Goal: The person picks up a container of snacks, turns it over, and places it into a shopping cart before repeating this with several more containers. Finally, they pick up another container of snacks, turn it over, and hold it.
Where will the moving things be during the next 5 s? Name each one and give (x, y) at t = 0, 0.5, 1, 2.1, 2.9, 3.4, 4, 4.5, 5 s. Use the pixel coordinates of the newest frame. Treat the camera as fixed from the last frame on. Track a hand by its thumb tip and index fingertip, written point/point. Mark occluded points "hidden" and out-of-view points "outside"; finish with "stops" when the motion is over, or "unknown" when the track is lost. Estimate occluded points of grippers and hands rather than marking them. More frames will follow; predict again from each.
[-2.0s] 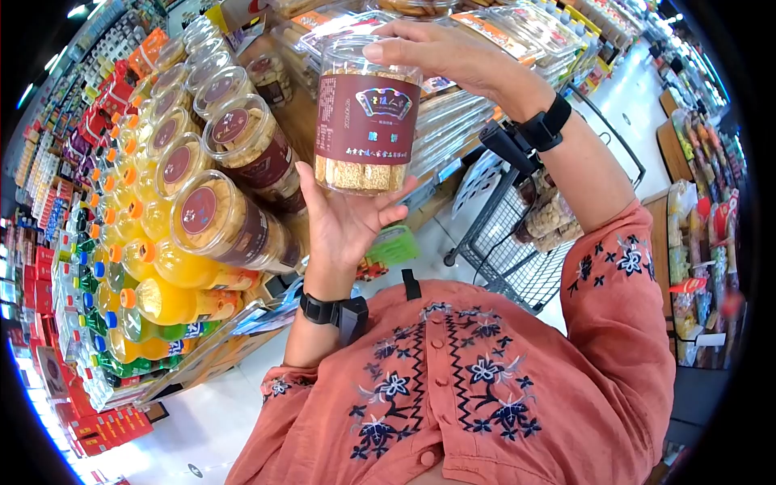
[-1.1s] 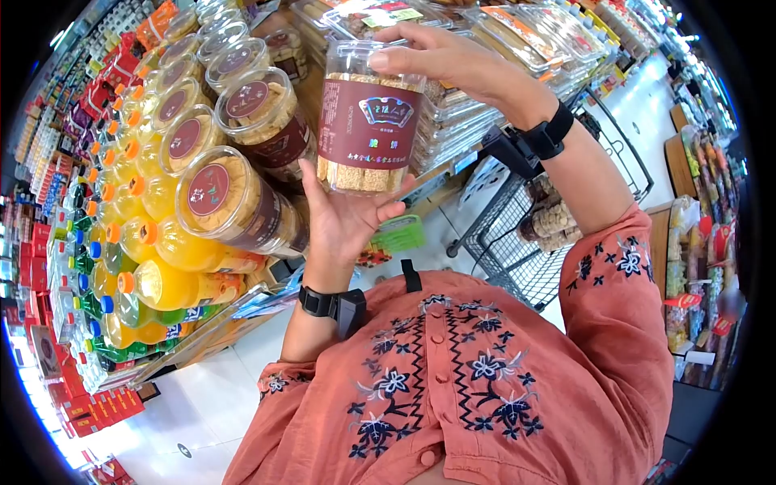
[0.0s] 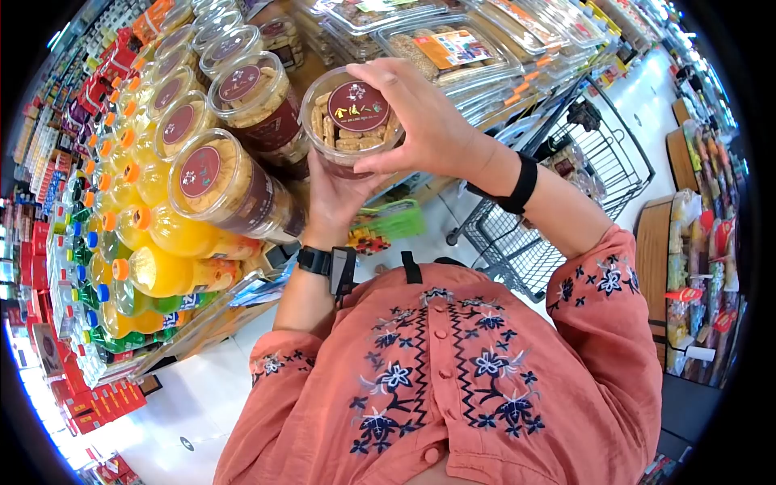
clear tub of biscuit sticks with maroon label: (353, 121) (369, 121) (442, 90) (493, 34) (470, 43) (458, 52) (452, 65) (443, 97) (411, 155)
left hand: (314, 138)/(352, 121) (308, 137)/(343, 103) (339, 119)/(379, 73) (343, 96)/(422, 45) (355, 105)/(443, 69) (359, 112)/(443, 74) (368, 111)/(477, 92) (367, 138)/(463, 107) (351, 161)/(398, 122)
right hand: (362, 163)/(354, 69) (404, 190)/(395, 66) (504, 194)/(555, 27) (634, 37)/outside outside outside (557, 2)/outside (531, 65)/outside (497, 228)/(471, 115)

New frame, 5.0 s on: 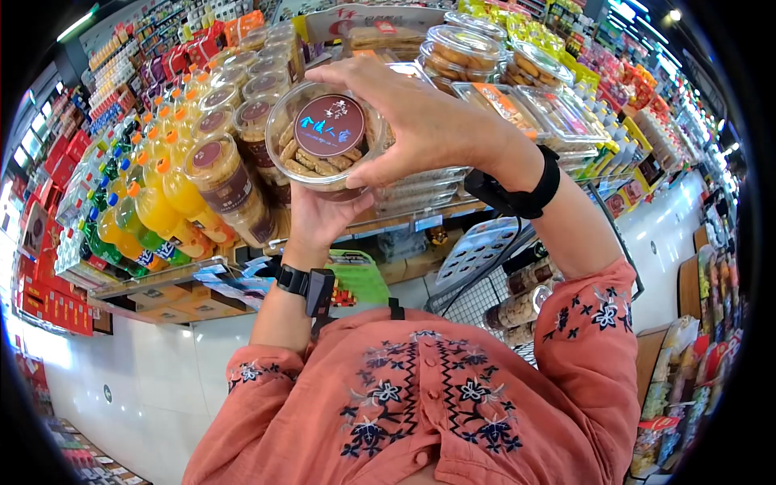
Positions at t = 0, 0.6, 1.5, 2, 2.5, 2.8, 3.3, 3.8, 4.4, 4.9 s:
clear tub of biscuit sticks with maroon label: (326, 138) (329, 143) (302, 190) (305, 199) (303, 200) (296, 204) (296, 201) (297, 205) stops
left hand: (303, 154)/(349, 142) (288, 165)/(328, 144) (279, 218)/(320, 229) (283, 218)/(311, 227) (282, 220)/(305, 225) (280, 224)/(302, 226) (283, 219)/(301, 216) (281, 217)/(300, 219) (282, 208)/(300, 208) (282, 217)/(302, 229)
right hand: (356, 176)/(313, 75) (354, 176)/(324, 88) (301, 203)/(288, 153) (299, 209)/(289, 161) (295, 209)/(288, 161) (292, 215)/(281, 167) (294, 210)/(291, 156) (305, 218)/(324, 171) (307, 214)/(324, 171) (314, 216)/(324, 184)

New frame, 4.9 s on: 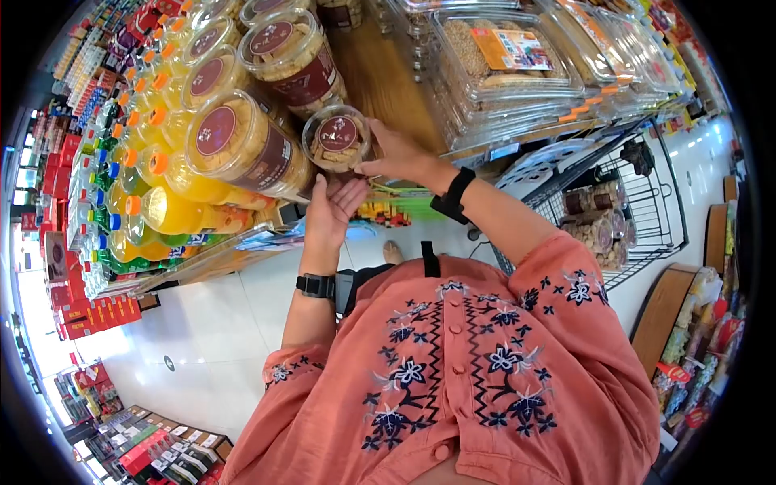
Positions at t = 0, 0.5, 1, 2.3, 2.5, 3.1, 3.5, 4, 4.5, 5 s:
clear tub of biscuit sticks with maroon label: (337, 142) (331, 141) (316, 146) stops
clear tub of biscuit sticks with maroon label: hidden hidden (637, 214) (634, 218) (630, 217) (641, 220) (659, 222) (680, 232) (641, 227) (643, 230)
left hand: (319, 174)/(344, 178) (337, 183)/(350, 189) (443, 189)/(444, 200) (551, 197)/(539, 208) (548, 198)/(535, 208) (549, 202)/(536, 213) (557, 204)/(543, 214) (602, 177)/(591, 197) (562, 188)/(558, 200) (545, 189)/(552, 203)
right hand: (360, 170)/(364, 123) (363, 166)/(359, 128) (487, 194)/(486, 190) (618, 209)/(628, 221) (614, 210)/(626, 221) (628, 211)/(639, 223) (655, 213)/(660, 225) (652, 219)/(663, 217) (603, 232)/(622, 214) (587, 237)/(613, 212)

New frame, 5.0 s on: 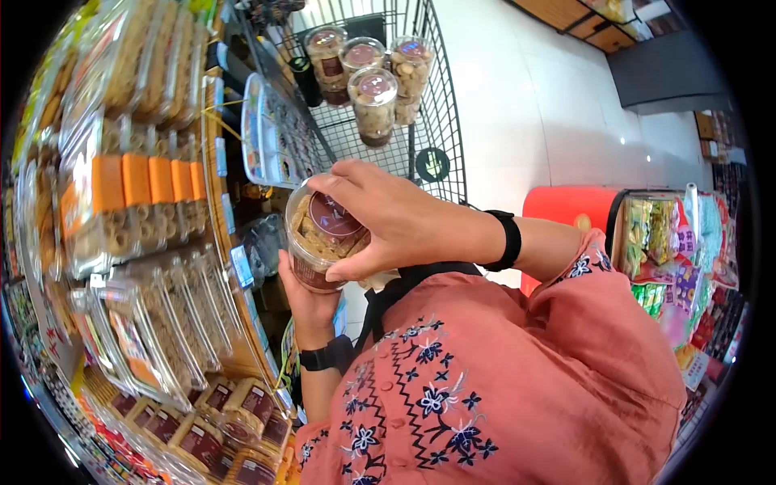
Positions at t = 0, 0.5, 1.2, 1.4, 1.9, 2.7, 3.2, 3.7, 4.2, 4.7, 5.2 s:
clear tub of biscuit sticks with maroon label: (327, 234) outside outside outside outside outside outside outside outside outside outside
left hand: (283, 248)/(308, 222) (243, 374)/(269, 331) (231, 481)/(218, 445) outside/(213, 452) (220, 480)/(199, 446) (217, 475)/(194, 434) (222, 476)/(200, 439) outside/(199, 449) outside/(202, 450) (227, 484)/(205, 452) outside/(209, 459)
right hand: (343, 275)/(314, 181) (296, 425)/(221, 386) outside/(161, 483) outside/(156, 484) outside/(149, 462) outside/(147, 451) outside/(153, 453) outside/(155, 468) outside/(157, 456) outside/(163, 469) outside/(154, 455)

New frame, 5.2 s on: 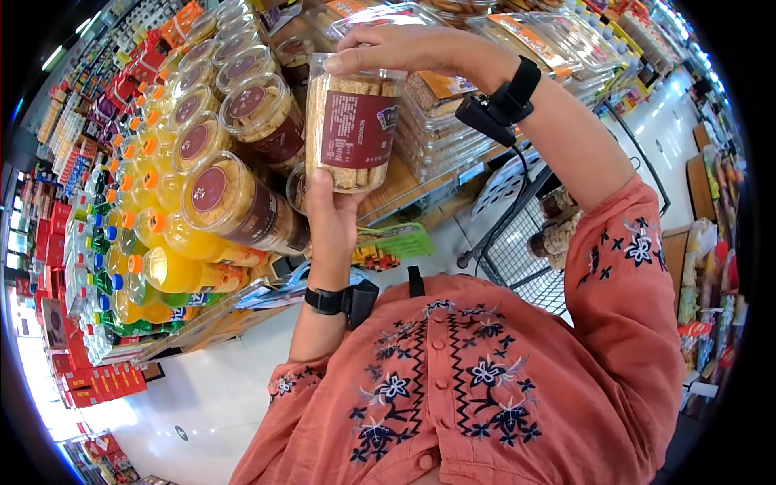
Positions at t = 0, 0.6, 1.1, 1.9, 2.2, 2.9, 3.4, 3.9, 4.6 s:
clear tub of biscuit sticks with maroon label: (353, 124) (347, 128) (341, 136) (300, 158) stops
left hand: (314, 169)/(333, 141) (307, 177)/(328, 156) (290, 189)/(316, 163) (304, 215)/(329, 215) (307, 215)/(330, 216) (305, 209)/(332, 216) (295, 212)/(317, 216) (321, 214)/(300, 202) (315, 210)/(297, 206)
right hand: (331, 73)/(343, 60) (326, 94)/(336, 54) (331, 94)/(336, 62) (279, 169)/(276, 99) (272, 184)/(269, 114) (282, 184)/(275, 122) (308, 184)/(316, 119) (326, 207)/(325, 158) (318, 208)/(329, 146)

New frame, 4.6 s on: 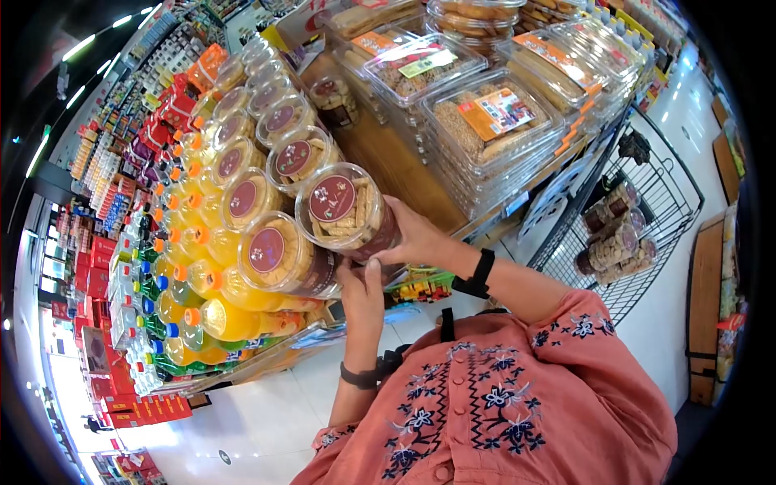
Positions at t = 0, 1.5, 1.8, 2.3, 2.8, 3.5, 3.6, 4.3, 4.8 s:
clear tub of pale round snacks: (612, 247) (612, 247) (612, 247) (612, 247) (612, 247) (625, 236) (622, 235) (616, 239) (597, 245)
left hand: (372, 261)/(353, 256) (370, 264)/(352, 253) (383, 279)/(380, 272) (444, 283)/(442, 280) (529, 262)/(522, 266) (588, 237)/(577, 244) (588, 236)/(575, 243) (571, 239)/(560, 248) (576, 244)/(565, 253)
right hand: (375, 260)/(380, 196) (390, 242)/(384, 203) (401, 222)/(399, 191) (468, 277)/(468, 262) (547, 274)/(546, 269) (626, 236)/(642, 233) (621, 233)/(640, 229) (615, 239)/(630, 230) (592, 250)/(610, 232)

